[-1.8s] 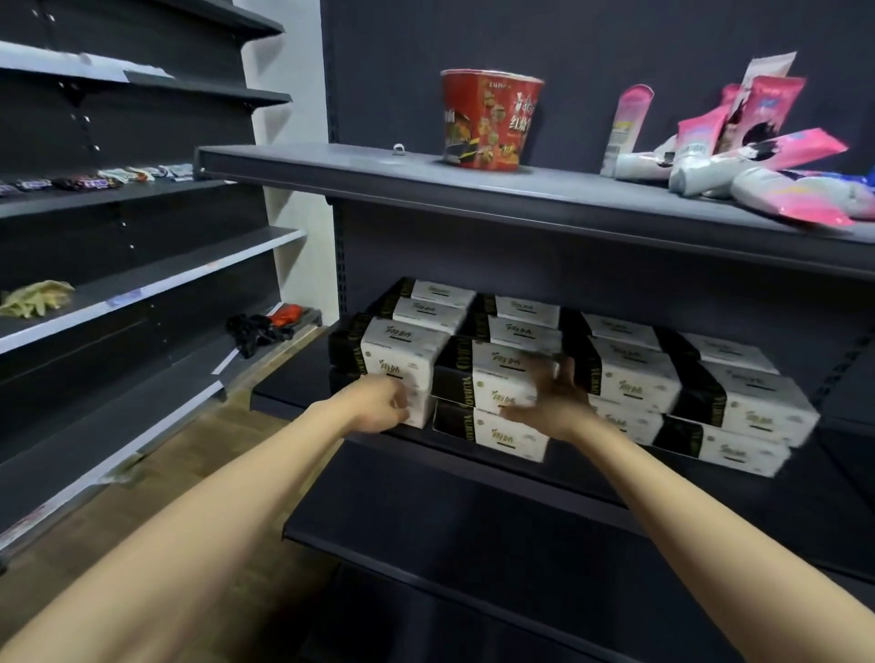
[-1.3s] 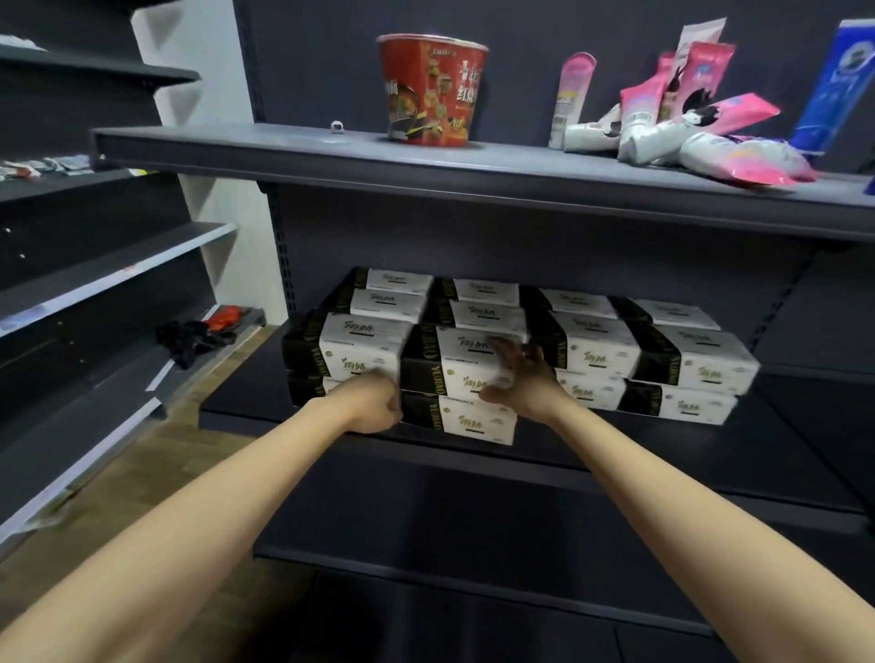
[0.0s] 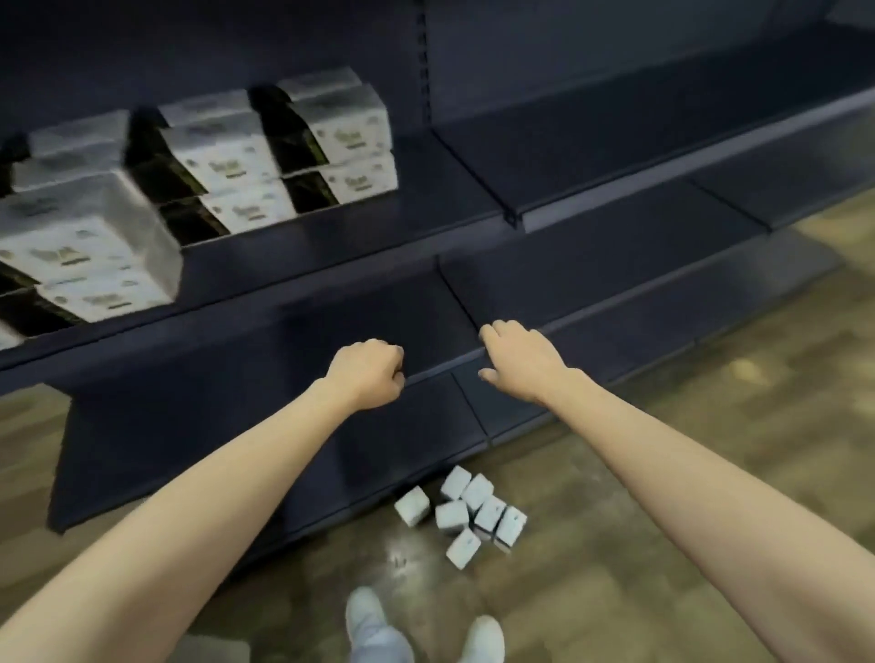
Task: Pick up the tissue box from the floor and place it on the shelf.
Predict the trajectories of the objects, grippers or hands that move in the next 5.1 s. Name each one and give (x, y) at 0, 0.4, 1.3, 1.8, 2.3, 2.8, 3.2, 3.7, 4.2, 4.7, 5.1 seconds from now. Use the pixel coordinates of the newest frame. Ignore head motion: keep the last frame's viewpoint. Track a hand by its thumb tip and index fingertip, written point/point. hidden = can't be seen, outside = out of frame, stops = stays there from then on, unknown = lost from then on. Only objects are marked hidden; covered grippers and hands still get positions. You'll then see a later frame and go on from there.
black and white tissue pack: (463, 550) (463, 550) (464, 544) (482, 548) (536, 532) (569, 480) (514, 420) (429, 360) (305, 377) (242, 284) (232, 247)
left hand: (397, 367)/(391, 368) (466, 491)/(469, 475) (430, 522)/(428, 517) (443, 518)/(440, 517) (536, 536)/(532, 494) (566, 482)/(560, 476) (448, 413)/(475, 435) (362, 387)/(352, 351) (233, 358)/(248, 381) (163, 326)/(153, 335) (154, 326)/(147, 321)
right hand: (475, 362)/(483, 334) (529, 508)/(535, 488) (457, 536)/(483, 542) (480, 545)/(505, 546) (546, 521)/(551, 489) (588, 507)/(588, 483) (565, 458)/(559, 405) (513, 341)/(504, 299) (347, 401)/(334, 290) (255, 313)/(226, 245) (234, 261)/(214, 213)

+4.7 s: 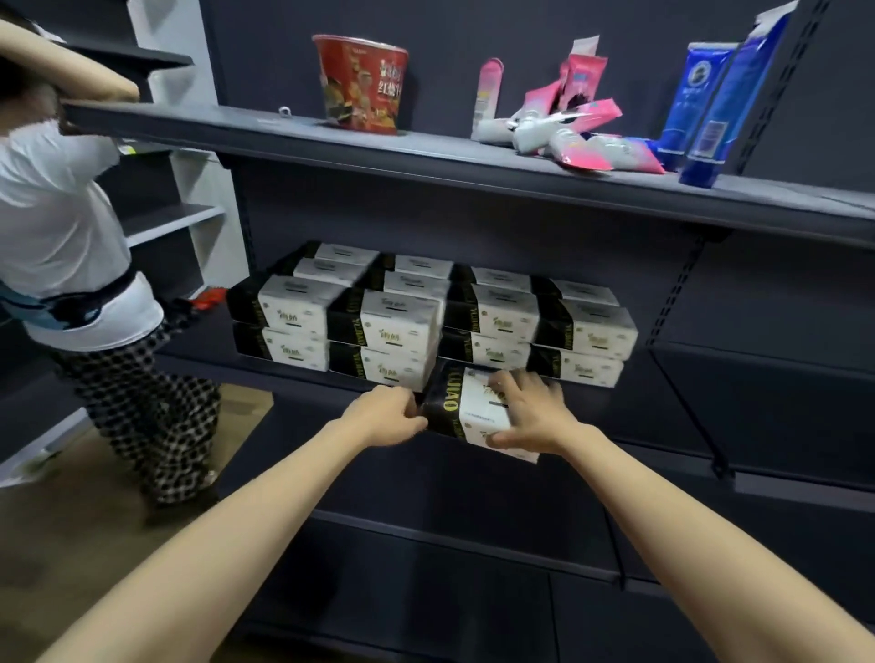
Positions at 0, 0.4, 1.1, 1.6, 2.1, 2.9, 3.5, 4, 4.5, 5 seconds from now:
black and white tissue pack: (481, 410) (475, 374) (487, 371) stops
black and white tissue pack: outside outside outside outside outside outside outside outside (632, 638) (597, 468)
left hand: (429, 415)/(412, 415) (411, 407)/(403, 399) (500, 504)/(483, 492) outside outside outside outside outside (641, 610)/(590, 554) (582, 478)/(562, 468)
right hand: (486, 439)/(490, 381) (477, 388)/(480, 350) (537, 458)/(525, 423) outside/(552, 635) outside outside outside (600, 649)/(599, 646) (621, 574)/(583, 514) (647, 461)/(612, 438)

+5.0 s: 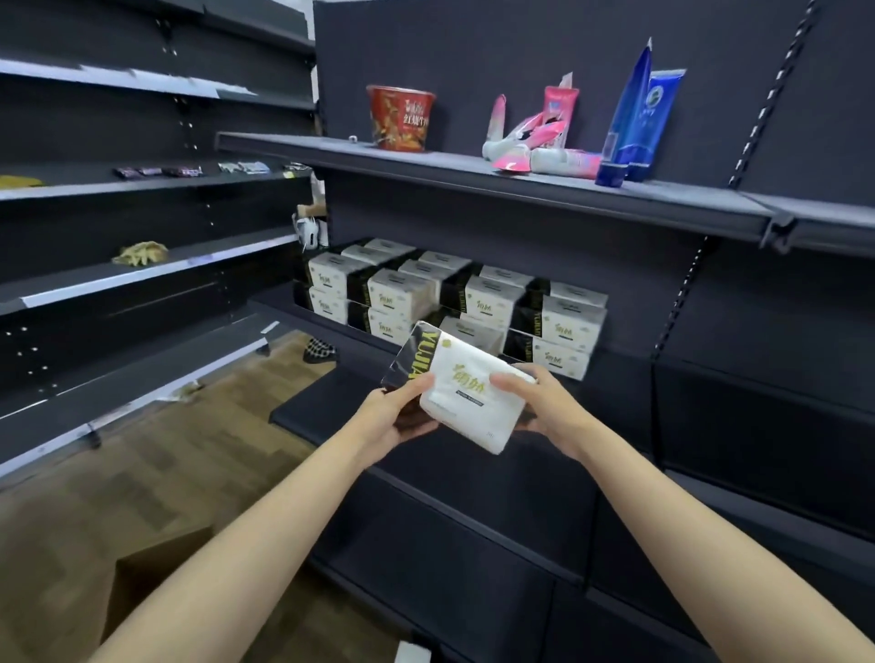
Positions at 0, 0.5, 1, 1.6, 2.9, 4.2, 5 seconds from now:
black and white tissue pack: (459, 385) (497, 438) (518, 464) (531, 368) hidden hidden (543, 367)
black and white tissue pack: outside outside outside outside outside outside (453, 589)
left hand: (432, 380)/(437, 382) (469, 479)/(473, 379) (494, 493)/(496, 417) (455, 388)/(462, 367) outside/(422, 661) outside (418, 571)/(423, 530)
right hand: (483, 377)/(491, 375) (509, 409)/(520, 411) (518, 497)/(519, 437) (531, 378)/(541, 353) outside outside (487, 596)/(493, 573)

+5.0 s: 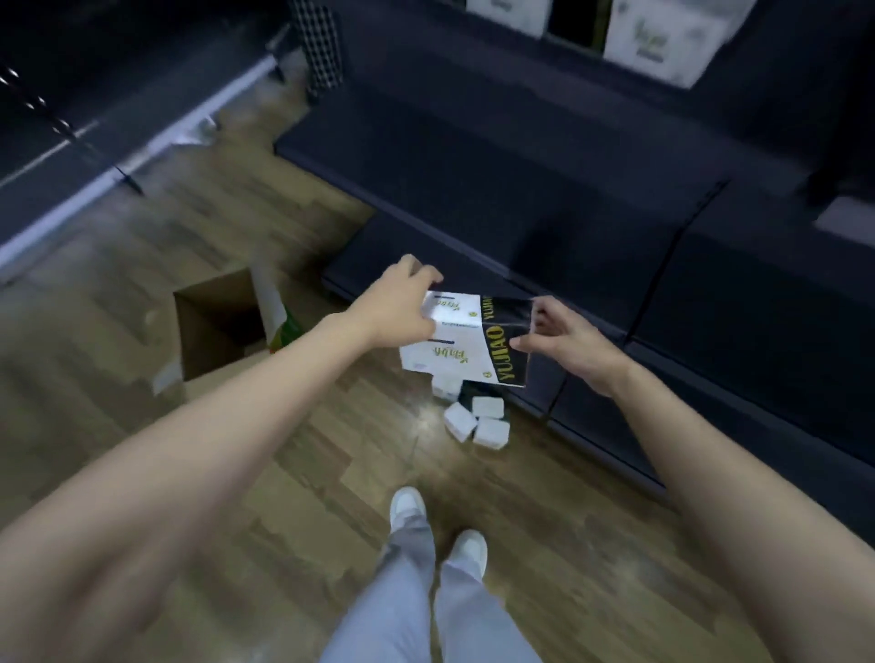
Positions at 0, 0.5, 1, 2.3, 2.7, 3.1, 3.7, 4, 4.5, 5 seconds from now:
black and white tissue pack: (468, 338) (466, 188) (435, 54) outside outside stops
left hand: (427, 317)/(437, 275) (469, 166)/(444, 125) (339, 77)/outside (336, 22)/outside outside outside (369, 165)/(387, 143) (388, 281)/(405, 264) (402, 405)/(404, 391) (384, 420)/(386, 412)
right hand: (508, 347)/(518, 326) (490, 124)/(519, 68) (429, 48)/(467, 20) (436, 17)/outside outside outside (457, 122)/(446, 98) (455, 283)/(457, 260) (458, 422)/(464, 408) (446, 420)/(461, 399)

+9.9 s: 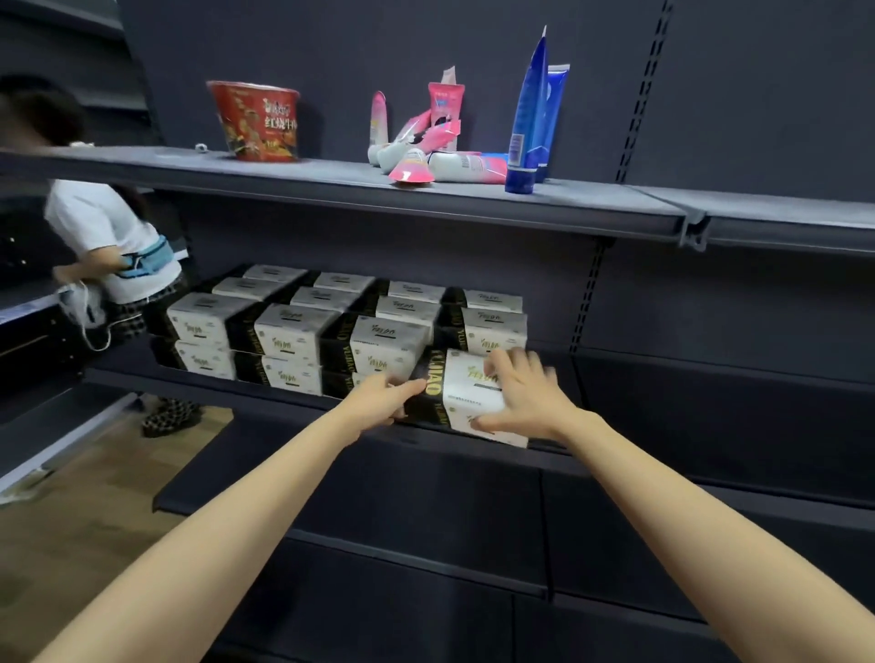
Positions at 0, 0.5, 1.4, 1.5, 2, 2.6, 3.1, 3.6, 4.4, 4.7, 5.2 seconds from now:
black and white tissue pack: (469, 395) (469, 361) stops
black and white tissue pack: outside outside outside outside outside outside outside outside (593, 534) (608, 427) (658, 413)
left hand: (426, 379)/(414, 384) (410, 417)/(402, 406) (362, 658)/(355, 643) outside outside outside outside outside (592, 572)/(521, 489) (619, 432)/(561, 415) (604, 422)/(601, 406)
right hand: (473, 420)/(486, 370) (470, 369)/(469, 337) (404, 625)/(396, 596) outside/(408, 661) outside outside outside outside (642, 517)/(624, 431) (656, 422)/(654, 427) (636, 430)/(634, 354)

